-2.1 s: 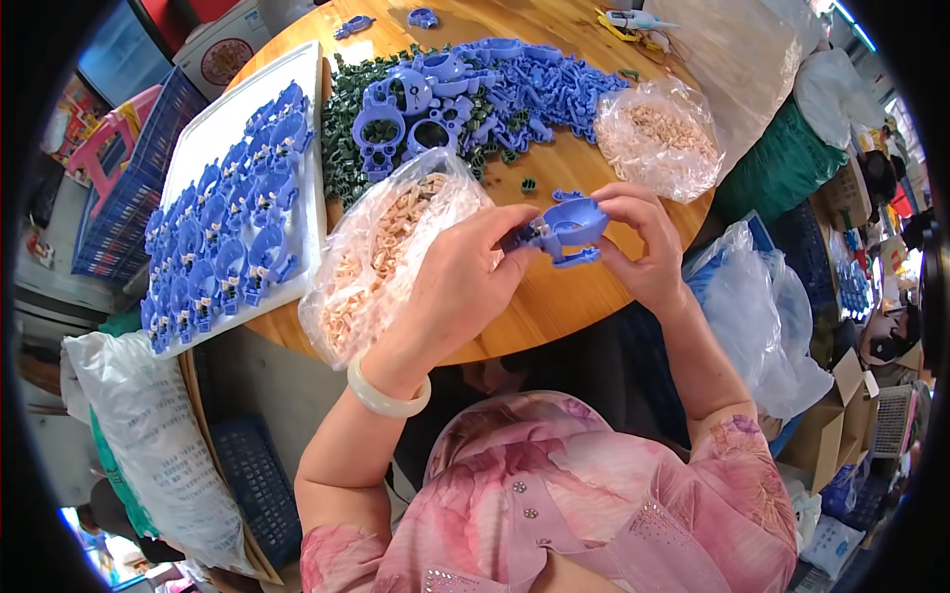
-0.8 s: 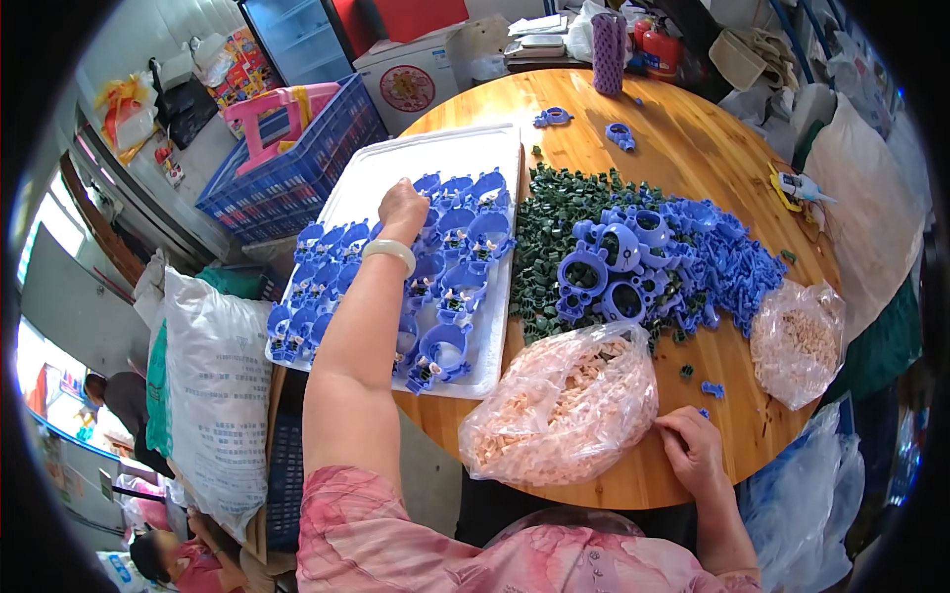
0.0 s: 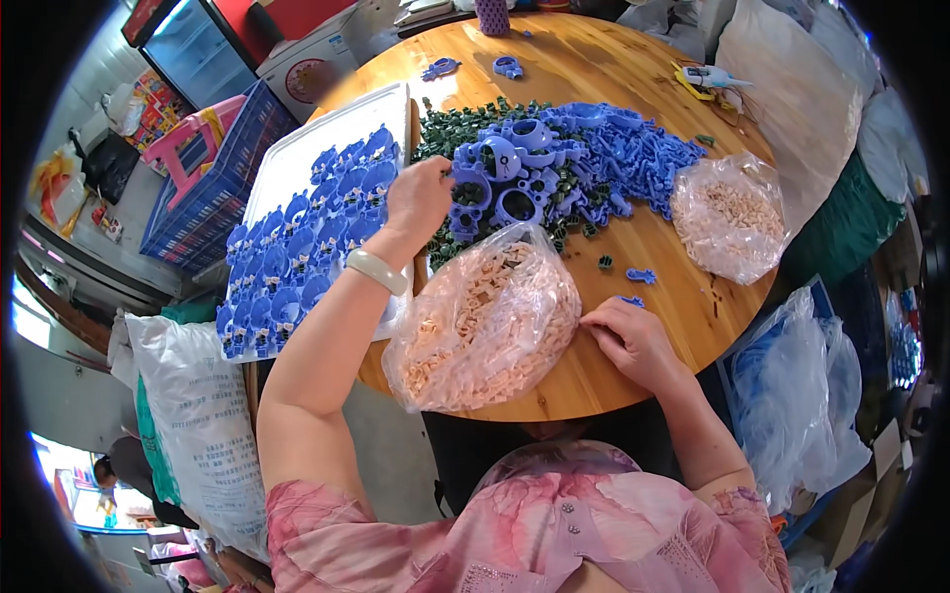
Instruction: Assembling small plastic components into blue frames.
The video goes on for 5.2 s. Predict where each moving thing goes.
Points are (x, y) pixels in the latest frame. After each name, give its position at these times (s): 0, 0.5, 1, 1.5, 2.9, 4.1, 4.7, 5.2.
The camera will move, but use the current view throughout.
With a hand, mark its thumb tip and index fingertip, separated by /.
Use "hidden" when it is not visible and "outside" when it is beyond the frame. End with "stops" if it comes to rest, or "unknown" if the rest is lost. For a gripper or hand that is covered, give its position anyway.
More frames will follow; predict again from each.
blue ring frame with ears: (468, 199) (602, 320) (619, 354) (590, 356) (590, 336) (601, 354) (568, 401) (550, 397)
small dark green plastic insert: (606, 264) (606, 264) (606, 264) (606, 264) (607, 362) (598, 381) (555, 431) (540, 427)
left hand: (449, 179)/(445, 169) (580, 285)/(589, 270) (593, 338)/(615, 327) (555, 340)/(587, 322) (568, 354)/(579, 309) (570, 342)/(604, 327) (537, 405)/(577, 372) (521, 404)/(562, 371)
right hand: (598, 331)/(590, 323) (627, 309)/(619, 279) (639, 332)/(626, 319) (632, 315)/(618, 302) (614, 380)/(614, 366) (622, 320)/(622, 301) (483, 300)/(478, 293) (489, 286)/(484, 282)

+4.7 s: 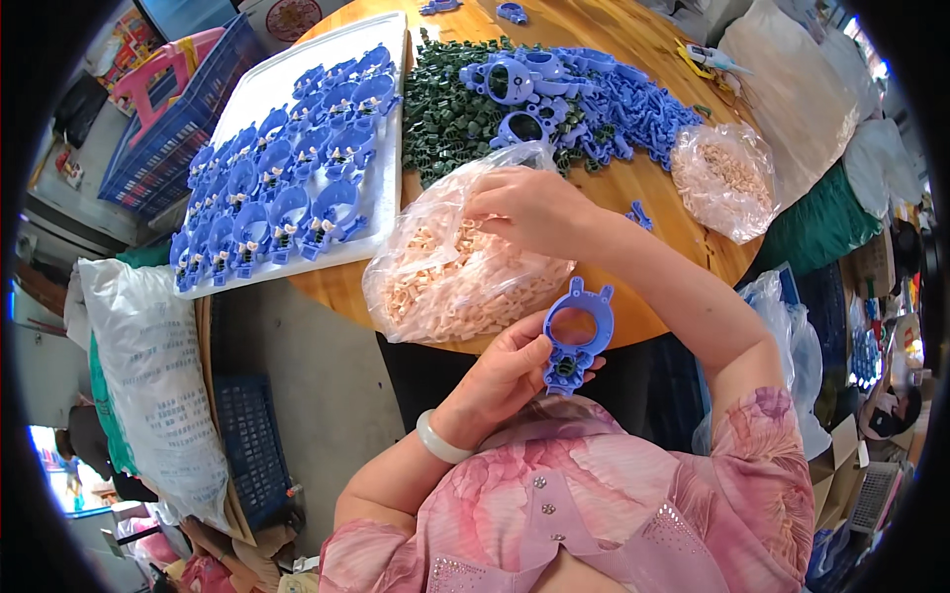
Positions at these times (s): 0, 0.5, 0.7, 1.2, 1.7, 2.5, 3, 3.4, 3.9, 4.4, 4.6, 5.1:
blue ring frame with ears: (576, 335) (560, 328) (562, 304) (573, 280) (570, 288) (567, 290) (576, 285) (607, 277) (610, 270) stops
small dark green plastic insert: (566, 366) (552, 360) (566, 333) (587, 307) (586, 308) (585, 310) (589, 306) (620, 307) (621, 300) stops
tiny pale pink plastic piece: hidden hidden (533, 189) (588, 312) (582, 314) (573, 317) (575, 316) (605, 302) (606, 293) stops
tiny pale pink plastic piece: hidden hidden hidden hidden hidden hidden hidden hidden hidden (703, 176) (665, 223) (630, 265)
left hand: (547, 335)/(581, 307) (531, 333)/(567, 304) (543, 316)/(563, 273) (575, 317)/(562, 250) (574, 331)/(557, 259) (580, 336)/(555, 251) (585, 336)/(562, 256) (600, 298)/(600, 258) (601, 284)/(606, 254) stops
right hand: (483, 222)/(476, 214) (492, 206)/(486, 201) (550, 196)/(540, 194) (604, 311)/(601, 284) (583, 324)/(575, 307) (599, 327)/(603, 311) (591, 324)/(594, 318) (676, 238)/(673, 236) (698, 165)/(694, 159) (708, 184)/(708, 179) (670, 233)/(668, 226) (648, 277)/(646, 259)

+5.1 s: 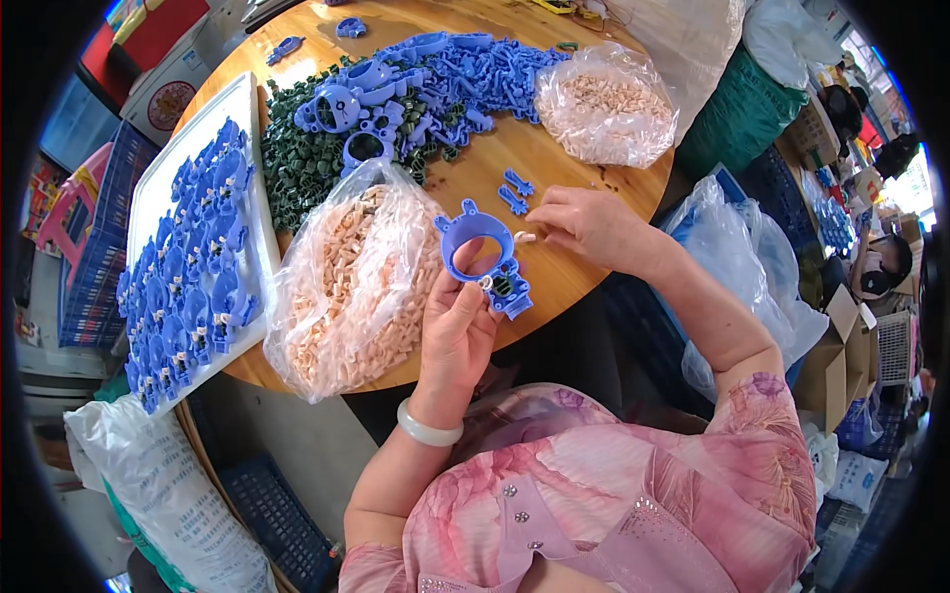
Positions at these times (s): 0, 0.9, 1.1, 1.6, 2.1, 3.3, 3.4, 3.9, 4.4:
blue ring frame with ears: (488, 253) (485, 259) (486, 261) (489, 262) (495, 267) (499, 272) (497, 271) (502, 271) (514, 285)
small dark green plastic insert: (509, 281) (512, 282) (514, 284) (516, 286) (520, 287) (522, 290) (522, 289) (522, 291) (524, 318)
tiny pale pink plastic piece: (494, 280) (497, 286) (501, 288) (506, 291) (511, 295) (516, 300) (515, 299) (513, 299) (507, 308)
tiny pale pink plastic piece: (524, 237) (521, 259) (514, 261) (514, 269) (519, 272) (521, 276) (520, 275) (521, 276) (536, 301)
right hand: (548, 241)/(538, 225) (531, 263)/(529, 255) (525, 269)/(521, 261) (529, 278)/(530, 266) (538, 280)/(535, 270) (543, 283)/(540, 275) (542, 282)/(538, 274) (538, 283)/(541, 281) (505, 243)/(492, 222)

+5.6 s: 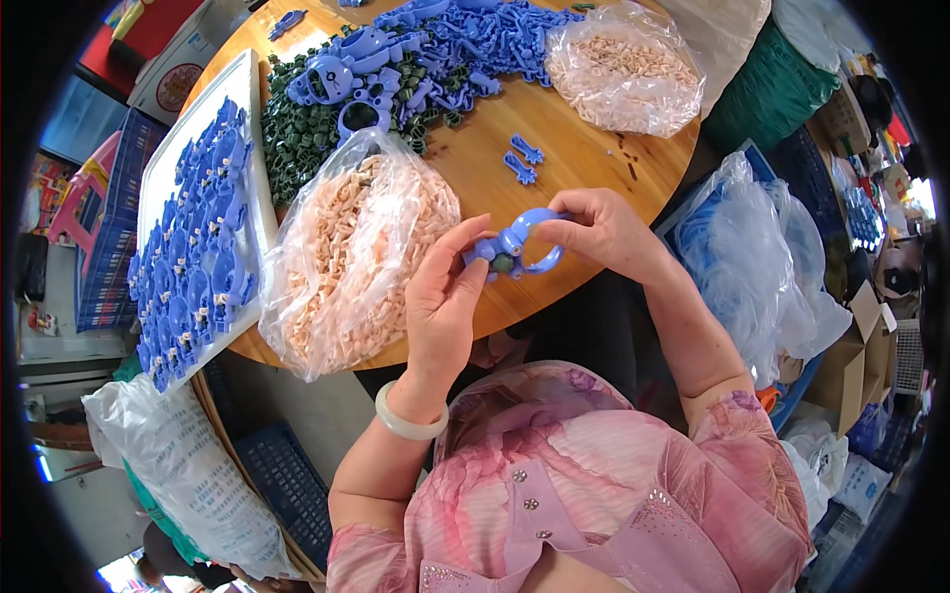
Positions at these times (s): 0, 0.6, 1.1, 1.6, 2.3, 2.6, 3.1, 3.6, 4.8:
small blue plastic arm: (520, 169) (520, 169) (520, 162) (560, 175) (569, 186) (576, 176) (575, 175) (530, 210) (518, 223)
right hand: (537, 229)/(544, 236) (535, 214)/(564, 233) (536, 172)/(526, 158) (576, 169)/(566, 157) (576, 196)/(573, 179) (581, 185)/(570, 167) (576, 192)/(550, 166) (543, 214)/(518, 202) (513, 203)/(515, 209)

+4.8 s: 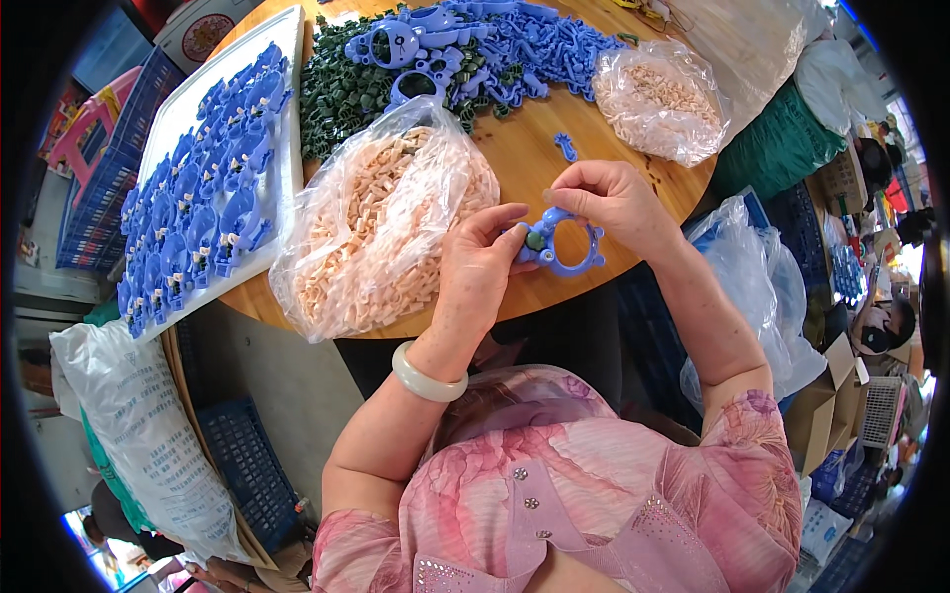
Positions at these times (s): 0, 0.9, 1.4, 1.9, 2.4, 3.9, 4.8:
small blue plastic arm: (566, 147) (566, 147) (566, 147) (566, 147) (566, 147) (567, 256) (561, 253)
right hand: (554, 196)/(552, 203) (567, 230)/(556, 212) (567, 235)/(555, 213) (569, 234)/(560, 214) (571, 229)/(562, 209) (578, 267)/(576, 242) (564, 271)/(571, 247)

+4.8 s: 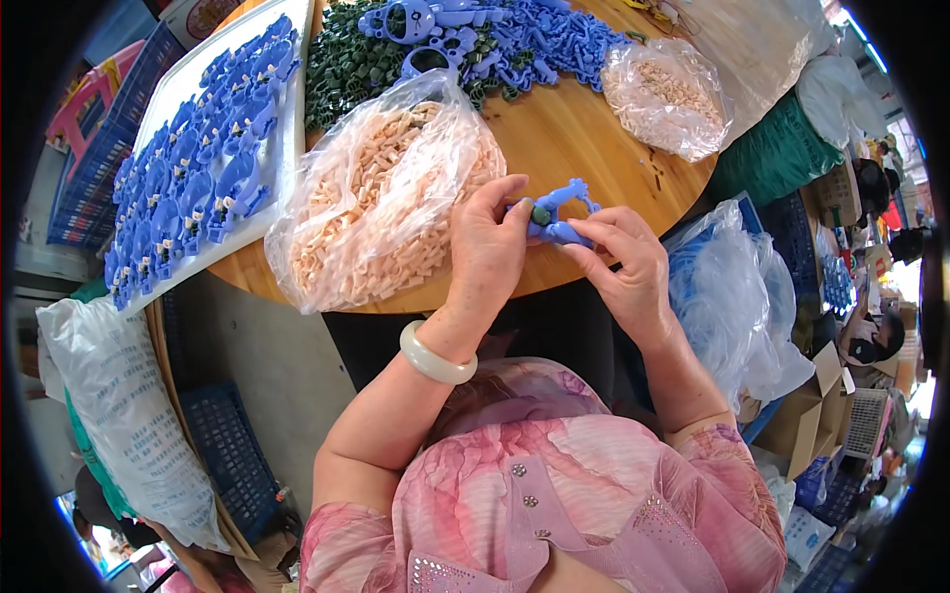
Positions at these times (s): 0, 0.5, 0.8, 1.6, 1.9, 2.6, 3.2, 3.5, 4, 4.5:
blue ring frame with ears: (561, 215) (561, 215) (561, 216) (562, 216) (564, 216) (568, 215) (578, 200) (576, 199) (555, 180) (483, 101)
small dark green plastic insert: (540, 215) (542, 216) (544, 215) (547, 215) (547, 216) (544, 214) (545, 198) (542, 199) (500, 169) (448, 135)
small blue plastic arm: (564, 193) (567, 194) (567, 194) (570, 196) (571, 196) (570, 191) (576, 169) (569, 166) (542, 157) hidden
small blue plastic arm: (568, 233) (569, 232) (570, 234) (569, 233) (564, 234) (573, 236) (583, 215) (579, 212) (564, 175) hidden
left hand: (527, 200)/(526, 182) (528, 202)/(528, 183) (530, 201)/(528, 183) (529, 203)/(529, 184) (529, 202)/(528, 183) (531, 201)/(533, 179) (544, 227)/(533, 174) (541, 227)/(545, 175) (516, 209)/(511, 176) (419, 124)/(436, 120)
right hand: (569, 252)/(577, 228) (568, 247)/(573, 233) (572, 247)/(576, 229) (575, 246)/(571, 223) (574, 247)/(568, 223) (614, 208)/(621, 181) (623, 177)/(597, 169) (621, 170)/(589, 166) (616, 165)/(579, 168) (572, 194)/(563, 193)

